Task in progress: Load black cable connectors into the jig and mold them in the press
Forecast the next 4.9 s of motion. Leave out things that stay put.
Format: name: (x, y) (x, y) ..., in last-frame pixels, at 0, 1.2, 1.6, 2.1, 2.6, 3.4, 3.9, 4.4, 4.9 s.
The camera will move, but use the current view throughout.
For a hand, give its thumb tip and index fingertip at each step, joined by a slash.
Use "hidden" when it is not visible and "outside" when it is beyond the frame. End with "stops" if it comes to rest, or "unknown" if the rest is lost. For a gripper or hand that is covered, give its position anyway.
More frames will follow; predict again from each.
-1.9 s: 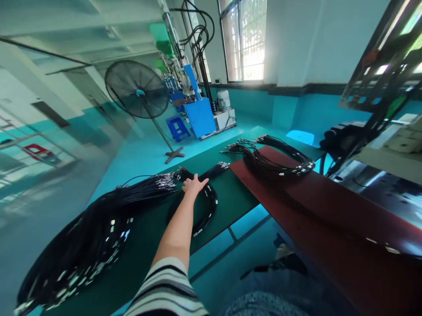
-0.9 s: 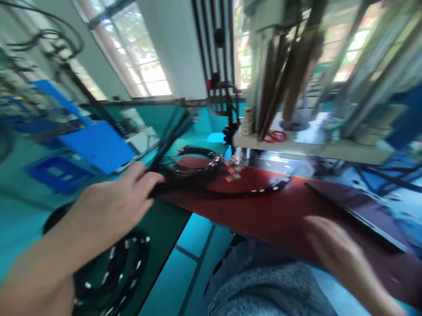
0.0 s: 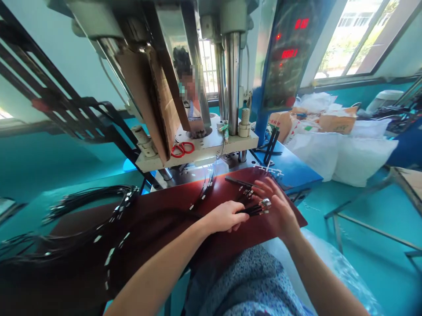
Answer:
black cable bundle with connectors: (186, 215) (192, 215) (195, 216) (196, 215) (199, 214) (200, 211) stops
long metal jig bar: (245, 184) (266, 184) (259, 184) (262, 186) (258, 187) (260, 186) (253, 186) (256, 187) (251, 188)
left hand: (249, 217)/(245, 223) (261, 206)/(255, 208) (259, 207)/(257, 213) (258, 196)/(256, 202) (258, 202)/(256, 207) (259, 197)/(256, 200) (256, 199)/(253, 202) (255, 193)/(253, 196) (251, 190)/(250, 193)
right hand: (268, 194)/(260, 180) (270, 197)/(270, 203) (265, 195)/(261, 205) (268, 195)/(261, 194) (263, 197)/(258, 189) (266, 196)/(262, 188) (259, 198)/(255, 189) (263, 197)/(258, 189) (259, 199)/(254, 190)

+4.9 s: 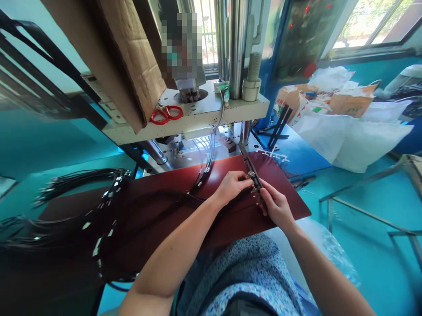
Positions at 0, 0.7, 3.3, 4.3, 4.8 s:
black cable bundle with connectors: (193, 199) (195, 197) (176, 196) (149, 192) (149, 192)
long metal jig bar: (253, 176) (257, 175) (243, 179) (248, 184) (248, 184)
black cable bundle with connectors: (196, 183) (196, 183) (196, 183) (196, 171) (191, 167)
left hand: (253, 179)/(252, 182) (251, 175)/(249, 181) (232, 175)/(230, 179) (206, 147)/(209, 144) (203, 142)/(207, 137)
right hand: (261, 189)/(256, 178) (266, 189)/(261, 178) (248, 193)/(245, 185) unknown

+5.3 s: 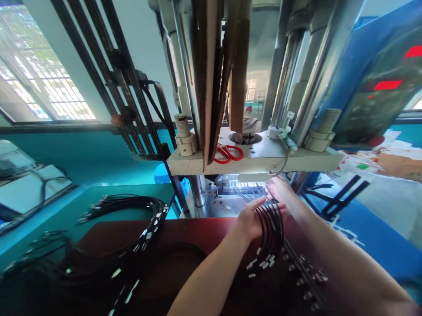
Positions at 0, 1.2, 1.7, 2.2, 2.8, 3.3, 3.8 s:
black cable bundle with connectors: (185, 250) (185, 250) (185, 250) (185, 250) (185, 250) (185, 250) outside
long metal jig bar: (301, 272) (301, 272) (301, 272) (301, 272) (301, 272) (301, 272) (308, 279)
black cable bundle with connectors: (269, 246) hidden hidden hidden (184, 197) (131, 172) (154, 208)
long metal jig bar: (245, 190) (311, 267) outside (316, 250) stops
right hand: (266, 172)/(264, 175) outside/(389, 310) unknown

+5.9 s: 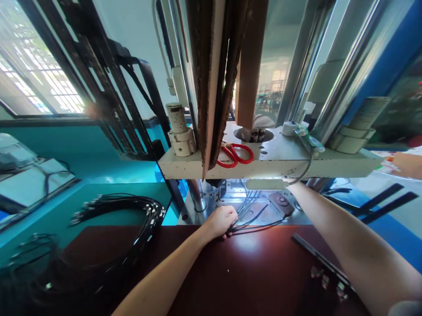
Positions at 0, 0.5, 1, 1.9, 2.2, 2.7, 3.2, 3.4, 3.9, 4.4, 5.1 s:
black cable bundle with connectors: (221, 230) (229, 232) (236, 227) (231, 234) (232, 233) (235, 224) (238, 227) (240, 226) (243, 228) stops
left hand: (237, 215)/(235, 222) (243, 212)/(242, 221) (254, 198)/(253, 202) (250, 229)/(249, 230) (254, 232)/(252, 234) (246, 198)/(241, 203) (245, 194)/(241, 198) (243, 195)/(240, 198) (242, 195)/(240, 197) (240, 195)/(238, 197) (245, 198)/(243, 201)

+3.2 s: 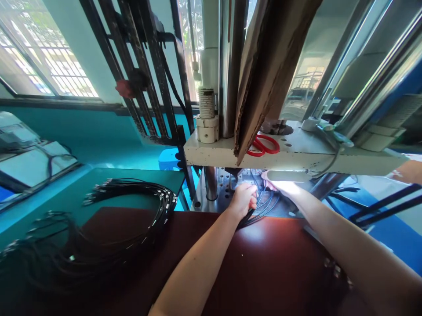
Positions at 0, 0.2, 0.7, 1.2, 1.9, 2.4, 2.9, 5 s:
left hand: (259, 186)/(255, 190) (256, 187)/(254, 190) (256, 187)/(254, 188) (253, 187)/(252, 188) (258, 190)/(256, 192) (254, 194)/(254, 191) (252, 194)/(252, 189) unknown

